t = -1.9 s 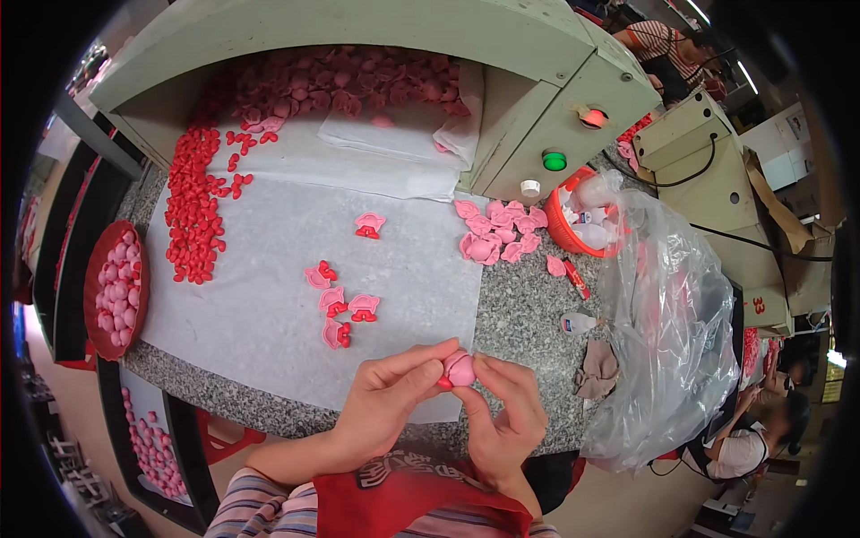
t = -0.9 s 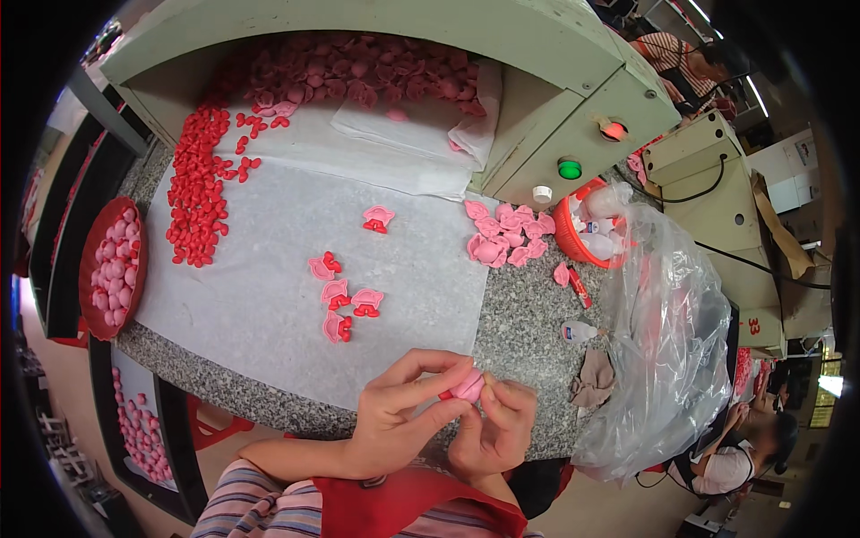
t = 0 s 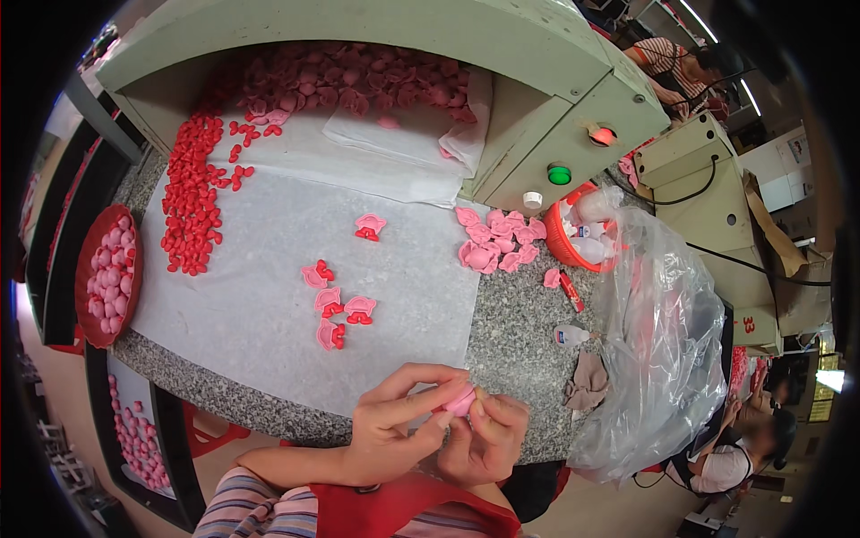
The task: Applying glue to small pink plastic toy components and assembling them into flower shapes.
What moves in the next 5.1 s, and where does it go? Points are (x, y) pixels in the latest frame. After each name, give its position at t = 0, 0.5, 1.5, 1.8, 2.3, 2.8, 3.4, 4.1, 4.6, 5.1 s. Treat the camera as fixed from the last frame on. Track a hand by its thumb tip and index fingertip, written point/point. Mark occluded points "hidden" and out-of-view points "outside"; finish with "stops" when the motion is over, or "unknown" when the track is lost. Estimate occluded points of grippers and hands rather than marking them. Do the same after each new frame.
pink toy body with red feet: (458, 401) (459, 401) (436, 416) (419, 421) (409, 414) (413, 413) (408, 361) (425, 376) (422, 365) (398, 370)
left hand: (442, 413)/(464, 382) (443, 419)/(443, 406) (417, 425)/(412, 412) (399, 431)/(395, 413) (382, 422)/(382, 406) (387, 411)/(388, 401) (398, 378)/(415, 334) (414, 387)/(427, 358) (402, 370)/(425, 346) (388, 378)/(404, 348)
right hand: (453, 412)/(471, 403) (452, 415)/(473, 411) (428, 427)/(460, 417) (415, 445)/(442, 413) (408, 435)/(437, 410) (425, 428)/(438, 413) (417, 385)/(435, 365) (426, 395)/(448, 381) (414, 387)/(443, 355) (403, 390)/(426, 375)

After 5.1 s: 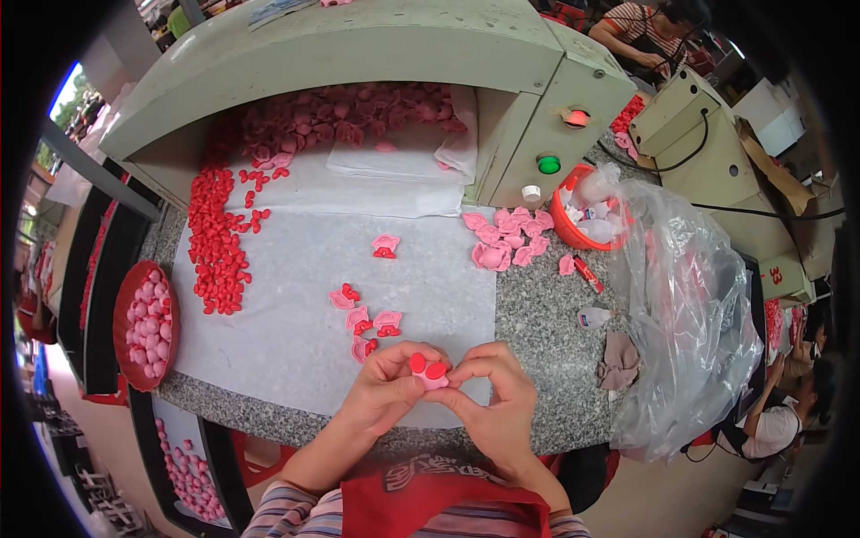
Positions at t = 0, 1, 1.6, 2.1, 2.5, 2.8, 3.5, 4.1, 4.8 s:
pink half shell with red feet: (386, 246) (386, 246) (472, 339) (464, 355) (467, 360) (468, 361) (471, 365) (468, 367) (460, 366)
small glue bottle: (593, 317) (593, 317) (594, 326) (528, 436) (512, 438) (512, 436) (514, 436) (515, 433) (539, 425)
left hand: (419, 380)/(432, 351) (362, 230)/(359, 219) (455, 324)/(477, 312) (435, 350)/(463, 325) (436, 351)/(467, 333) (437, 351)/(468, 334) (439, 351)/(472, 340) (439, 354)/(469, 340) (432, 359)/(456, 337)
right hand: (436, 391)/(455, 374) (515, 365)/(528, 347) (584, 332)/(597, 326) (511, 438)/(542, 409) (494, 435)/(511, 414) (494, 432)/(511, 411) (498, 433)/(515, 411) (498, 429)/(516, 408) (521, 425)/(540, 403)

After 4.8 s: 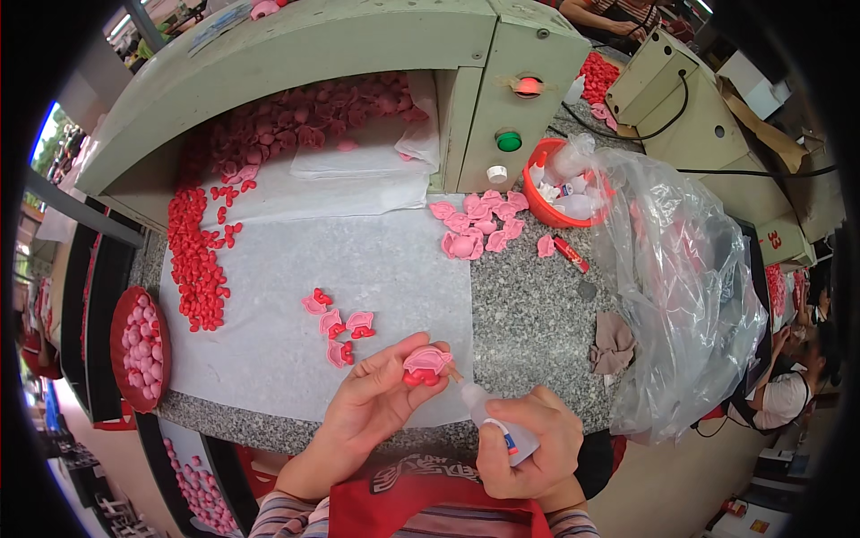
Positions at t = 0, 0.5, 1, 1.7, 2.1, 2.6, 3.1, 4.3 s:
small glue bottle: (503, 426) (505, 423) (502, 422) (485, 432) (485, 435) (483, 440) (472, 442) (470, 443)
right hand: (488, 425)/(504, 403) (492, 422)/(506, 399) (492, 422)/(505, 398) (481, 430)/(491, 407) (476, 433)/(485, 413) (472, 437)/(484, 415) (461, 441)/(469, 416) (455, 441)/(464, 415)

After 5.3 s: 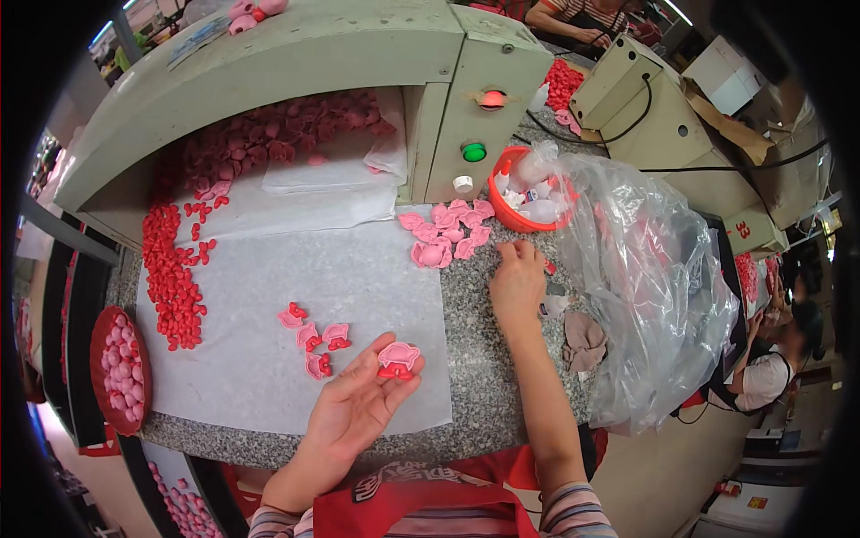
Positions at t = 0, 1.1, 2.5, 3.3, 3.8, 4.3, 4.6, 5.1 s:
pink half shell with red feet: (398, 359) (414, 370) (423, 387) (425, 393) (420, 397) (409, 397) stops
plain pink half shell: hidden (425, 379) (434, 390) (431, 395) (425, 399) (416, 398) stops
left hand: (366, 351)/(387, 333) (389, 372)/(410, 348) (426, 413)/(420, 362) (433, 417)/(425, 371) (425, 419)/(420, 377) (407, 416)/(413, 376) (409, 417)/(416, 379) (402, 410)/(413, 374)
right hand: (508, 264)/(508, 245) (435, 390)/(438, 369) (449, 398)/(446, 395) (441, 403)/(439, 401) (432, 413)/(432, 411) (429, 420)/(439, 389) (423, 423)/(428, 392) (417, 419)/(427, 390)

